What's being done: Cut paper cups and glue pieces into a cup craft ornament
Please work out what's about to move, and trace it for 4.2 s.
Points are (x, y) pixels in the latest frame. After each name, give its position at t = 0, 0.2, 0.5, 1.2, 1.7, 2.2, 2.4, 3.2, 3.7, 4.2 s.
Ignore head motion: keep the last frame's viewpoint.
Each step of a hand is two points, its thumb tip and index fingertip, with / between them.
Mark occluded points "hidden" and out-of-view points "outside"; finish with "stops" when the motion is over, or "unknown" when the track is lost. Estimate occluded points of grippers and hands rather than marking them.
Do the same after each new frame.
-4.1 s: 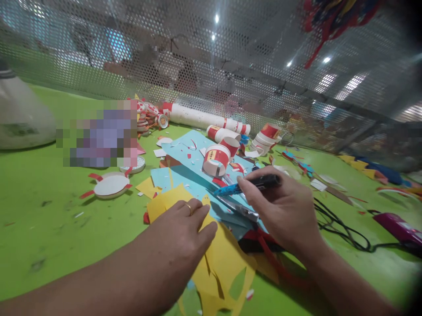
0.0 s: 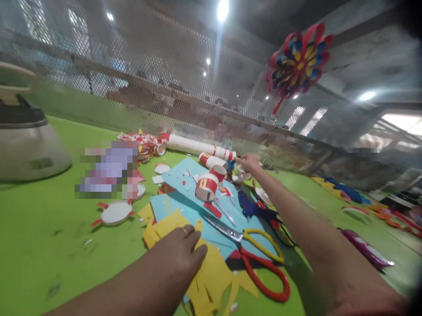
yellow paper cutout with drawn face: hidden hidden hidden hidden hidden hidden (205, 233) (186, 186) (197, 216) (151, 154)
cut-up yellow paper sheet: (201, 268) (201, 268) (201, 268) (201, 268) (201, 268) (201, 268) (204, 273) (189, 254) (187, 266) (178, 244)
right hand: (239, 157)/(241, 155) (243, 168)/(246, 166) (211, 238)/(210, 236) (210, 250)/(209, 252) (228, 241)/(230, 248) (236, 250)/(234, 258) (249, 246)/(248, 255) (239, 235)/(237, 242) (187, 256)/(187, 251) (196, 256)/(202, 276)

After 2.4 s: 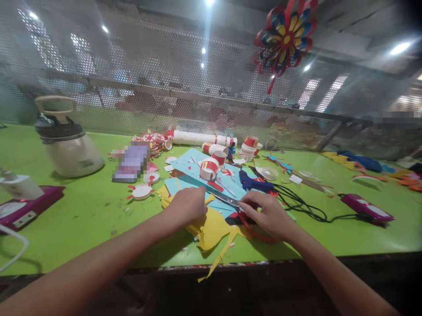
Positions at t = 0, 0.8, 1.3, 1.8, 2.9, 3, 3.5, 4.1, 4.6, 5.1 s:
yellow paper cutout with drawn face: (208, 200) (187, 163) (197, 184) (157, 142) (123, 142) (122, 141) (137, 145) (190, 176) (107, 134) (104, 134)
small red paper scrap: hidden hidden hidden hidden hidden hidden (168, 149) (209, 182) (185, 171) hidden
cut-up yellow paper sheet: (210, 226) (196, 211) (197, 223) (188, 209) (192, 211) stops
left hand: (200, 205)/(202, 203) (192, 168)/(190, 170) (201, 177)/(199, 182) (167, 148)/(163, 149) (128, 142)/(131, 140) (127, 141)/(130, 140) (143, 146)/(145, 143) (195, 174)/(193, 175) (113, 135)/(115, 132) (108, 135)/(107, 131)
right hand: (241, 203)/(242, 211) (232, 197)/(232, 203) (194, 212)/(194, 210) (200, 211)/(206, 224) (159, 162)/(160, 158) (158, 166)/(159, 162) (164, 147)/(167, 152) (213, 181)/(210, 187) (191, 172)/(185, 171) (211, 163)/(205, 163)

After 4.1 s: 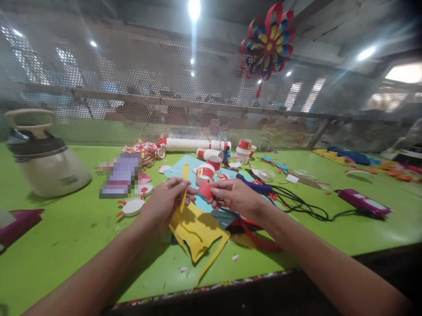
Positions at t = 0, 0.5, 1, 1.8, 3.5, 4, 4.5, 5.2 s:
yellow paper cutout with drawn face: (185, 186) (89, 148) (85, 148) (115, 155) (106, 151) (163, 165) (174, 170) (192, 195)
small red paper scrap: (206, 190) (180, 180) hidden hidden hidden hidden hidden hidden
left hand: (190, 183)/(188, 185) (97, 148)/(98, 145) (91, 148)/(89, 144) (117, 152)/(118, 150) (110, 149)/(110, 151) (166, 164)/(169, 171) (176, 174)/(179, 179) (198, 190)/(197, 192)
right hand: (209, 190)/(207, 196) (186, 181)/(179, 181) (206, 170)/(200, 170) (223, 164)/(224, 164) unknown

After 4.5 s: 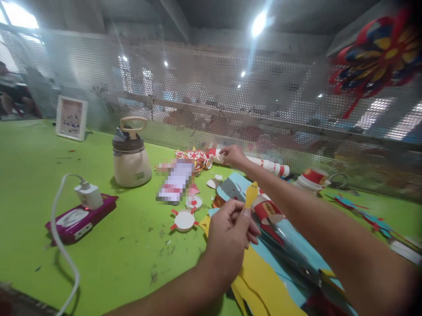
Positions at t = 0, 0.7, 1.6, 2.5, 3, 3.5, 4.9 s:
yellow paper cutout with drawn face: (249, 202) (264, 239) (289, 235) (288, 242) (284, 241) (286, 245) (300, 258)
round red and gold paper piece: hidden (315, 239) (304, 257) (308, 255) (309, 251) (306, 250) (309, 254)
left hand: (252, 207)/(255, 216) (272, 234)/(271, 238) (307, 254)/(299, 258) (299, 246)/(305, 257) (295, 243)/(287, 244) (295, 242)/(287, 244) (305, 260)/(300, 265)

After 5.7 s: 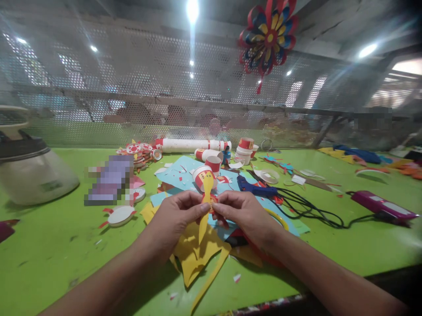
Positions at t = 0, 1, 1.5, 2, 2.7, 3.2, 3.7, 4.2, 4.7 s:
yellow paper cutout with drawn face: (206, 206) (190, 189) (186, 185) (195, 191) (198, 193) (198, 194) (198, 194) (193, 190) (197, 195)
round red and gold paper piece: (213, 202) (196, 187) (194, 185) (202, 191) (204, 195) (204, 195) (204, 194) (199, 190) (203, 192)
dark blue glue gun: (256, 188) (247, 186) (267, 165) (250, 189) (246, 191) (246, 190) (247, 191) (248, 192) (243, 190)
left hand: (210, 206)/(206, 208) (196, 186)/(195, 189) (193, 186)/(192, 187) (199, 191)/(199, 193) (202, 194)/(202, 197) (203, 194)/(203, 199) (201, 193)/(202, 198) (198, 189)/(197, 191) (203, 193)/(202, 194)
right hand: (210, 205)/(215, 214) (257, 193)/(249, 189) (265, 175)/(255, 177) (252, 200)/(246, 210) (249, 202)/(252, 218) (250, 201)/(254, 216) (249, 201)/(254, 218) (252, 201)/(255, 213) (250, 196)/(243, 185)

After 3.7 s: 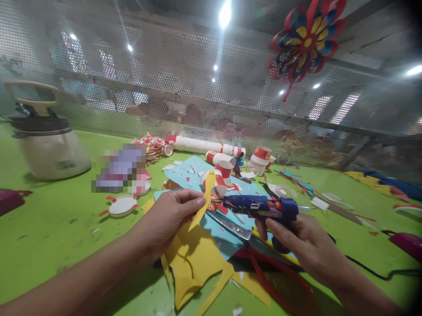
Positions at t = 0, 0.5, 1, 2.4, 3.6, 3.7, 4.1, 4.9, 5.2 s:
yellow paper cutout with drawn face: (205, 200) (200, 194) (205, 201) (216, 219) (214, 222) stops
round red and gold paper piece: (212, 202) (207, 196) (212, 200) (223, 215) (220, 218) (220, 219) (220, 219) stops
dark blue glue gun: (264, 208) (265, 210) (255, 204) (282, 222) stops
left hand: (209, 200)/(209, 206) (207, 195)/(205, 196) (211, 201)/(210, 202) (219, 219)/(212, 223) (221, 213)/(211, 220) (220, 213)/(211, 220) (224, 215)/(211, 220) (222, 215)/(212, 219) (226, 223)/(212, 217)
right hand: (265, 221)/(267, 242) (268, 222)/(269, 236) (261, 211)/(254, 197) (219, 199)/(220, 207) (220, 205)/(223, 216) stops

